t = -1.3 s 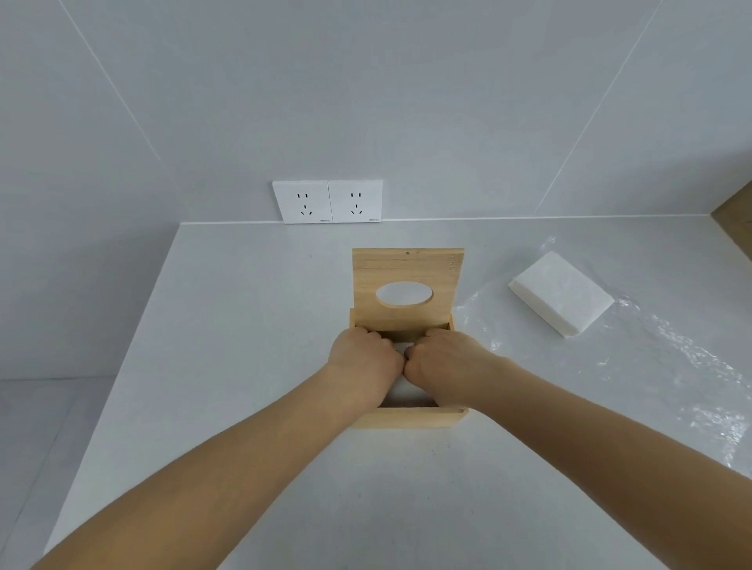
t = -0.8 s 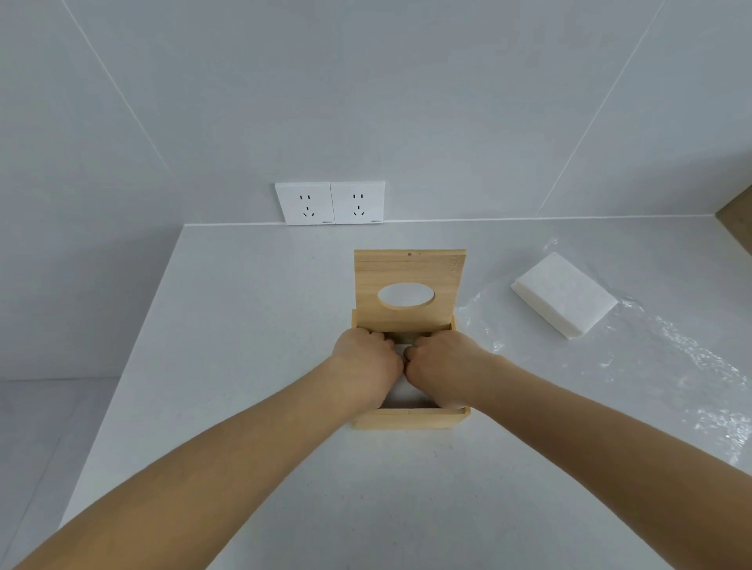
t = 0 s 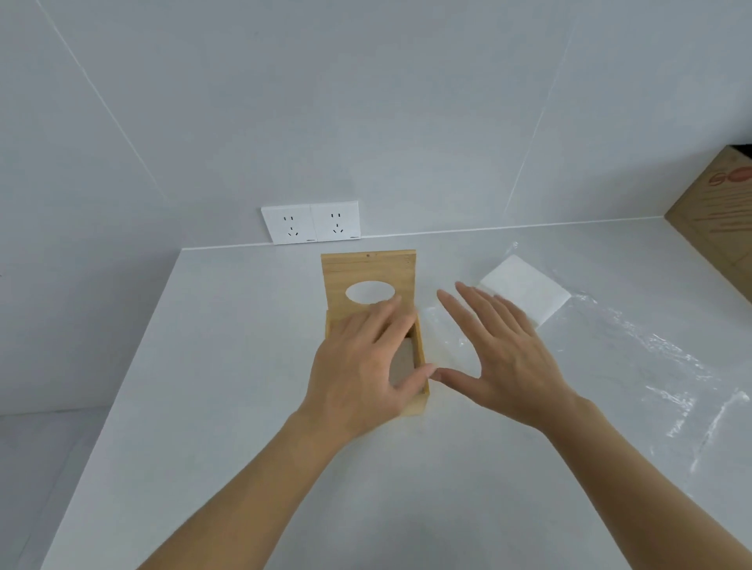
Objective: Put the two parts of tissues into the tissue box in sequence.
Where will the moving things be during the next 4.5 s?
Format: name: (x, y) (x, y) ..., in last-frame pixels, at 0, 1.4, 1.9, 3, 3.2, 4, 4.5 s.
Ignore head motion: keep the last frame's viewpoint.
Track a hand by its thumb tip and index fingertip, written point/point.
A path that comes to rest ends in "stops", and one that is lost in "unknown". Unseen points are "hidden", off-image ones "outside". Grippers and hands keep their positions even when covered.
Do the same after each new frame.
white tissue stack: (525, 288) (525, 288) (525, 288) (533, 298) (533, 297) (534, 300) (559, 310)
clear plastic packaging bag: (605, 358) (541, 376) (555, 373) (536, 391) (540, 391) (558, 390) (563, 386)
left hand: (432, 360)/(411, 314) (630, 398)/(615, 394) (675, 378)/(657, 381) (516, 280)/(493, 274) (520, 280)/(497, 277) (512, 275)/(497, 279) (510, 282)/(490, 272)
right hand: (427, 362)/(441, 294) (668, 444)/(663, 424) (614, 397)/(604, 394) (561, 302)/(552, 301) (551, 302)/(564, 301) (538, 289)/(530, 289) (561, 315)/(549, 296)

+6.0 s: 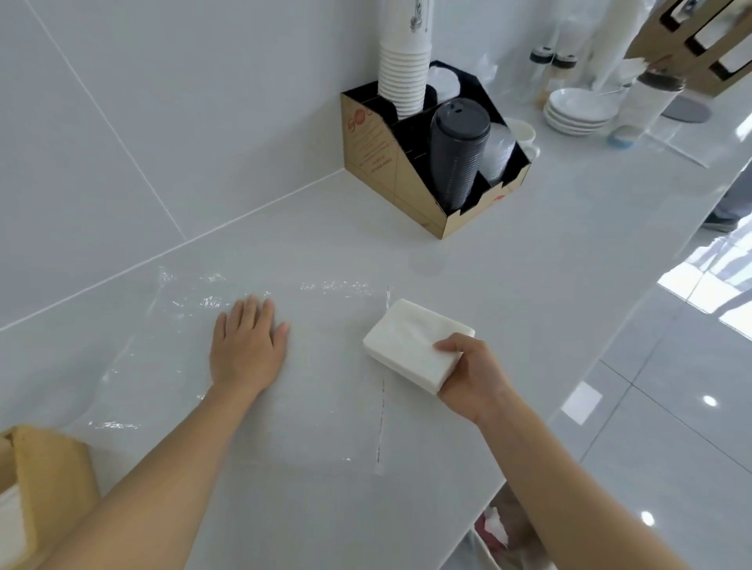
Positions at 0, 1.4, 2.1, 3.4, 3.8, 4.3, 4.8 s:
white tissue stack: (417, 344) outside outside outside outside outside outside
clear plastic packaging bag: (264, 370) (265, 355) stops
left hand: (280, 322)/(265, 300) outside outside outside outside outside outside
right hand: (433, 349)/(423, 326) (36, 467)/outside outside outside outside (11, 493)/outside outside

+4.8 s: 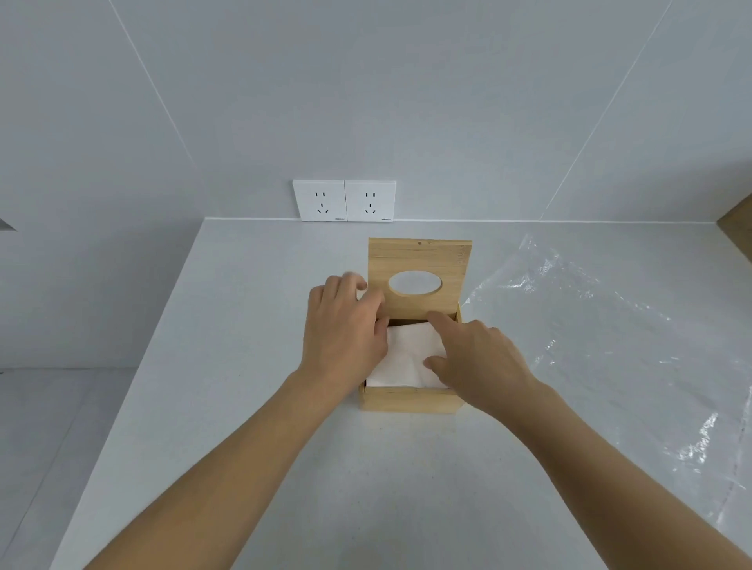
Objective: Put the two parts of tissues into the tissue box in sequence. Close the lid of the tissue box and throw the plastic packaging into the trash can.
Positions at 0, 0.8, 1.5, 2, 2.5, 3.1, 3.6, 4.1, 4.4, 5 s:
wooden tissue box lid with oval hole: (416, 279) (416, 279) (416, 279) (416, 279) (416, 279) (416, 279) (421, 303) (419, 324) (416, 343) (415, 345)
left hand: (374, 322)/(369, 314) (373, 352)/(383, 346) (373, 350)/(387, 338) (398, 339)/(402, 333) (383, 354)/(385, 348) (364, 298)/(369, 272) (352, 277)/(382, 298) (387, 325)/(401, 316) (391, 356)/(386, 300) (390, 354)/(373, 302)
right hand: (431, 344)/(435, 324) (452, 351)/(439, 355) (443, 341)/(442, 355) (449, 358)/(429, 345) (437, 369)/(436, 351) (465, 295)/(457, 269) (489, 269)/(454, 298) (456, 323)/(434, 315) (450, 356)/(435, 308) (443, 359)/(452, 308)

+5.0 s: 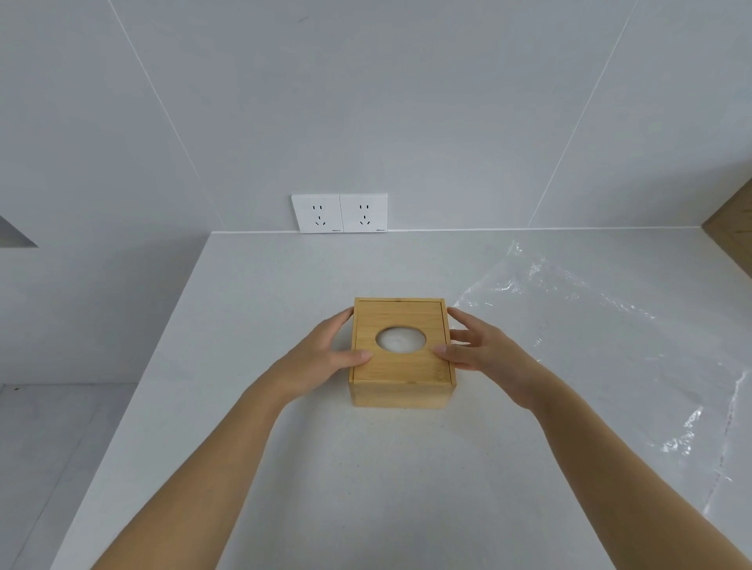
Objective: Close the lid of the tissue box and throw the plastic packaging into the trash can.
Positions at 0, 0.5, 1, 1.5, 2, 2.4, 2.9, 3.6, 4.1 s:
clear plastic packaging bag: (611, 367) (611, 367) (611, 367) (584, 349) (704, 392) (698, 413) (738, 401) outside outside
left hand: (377, 349)/(363, 303) (432, 339)/(407, 280) (591, 350)/(559, 288) (563, 359)/(547, 323) (635, 335)/(638, 337) (733, 361)/(658, 325) outside/(622, 327) outside outside
right hand: (426, 352)/(439, 308) (470, 354)/(483, 285) (606, 356)/(624, 295) (660, 379)/(663, 319) (656, 396)/(675, 305) (679, 386)/(678, 376) (739, 385)/outside outside outside

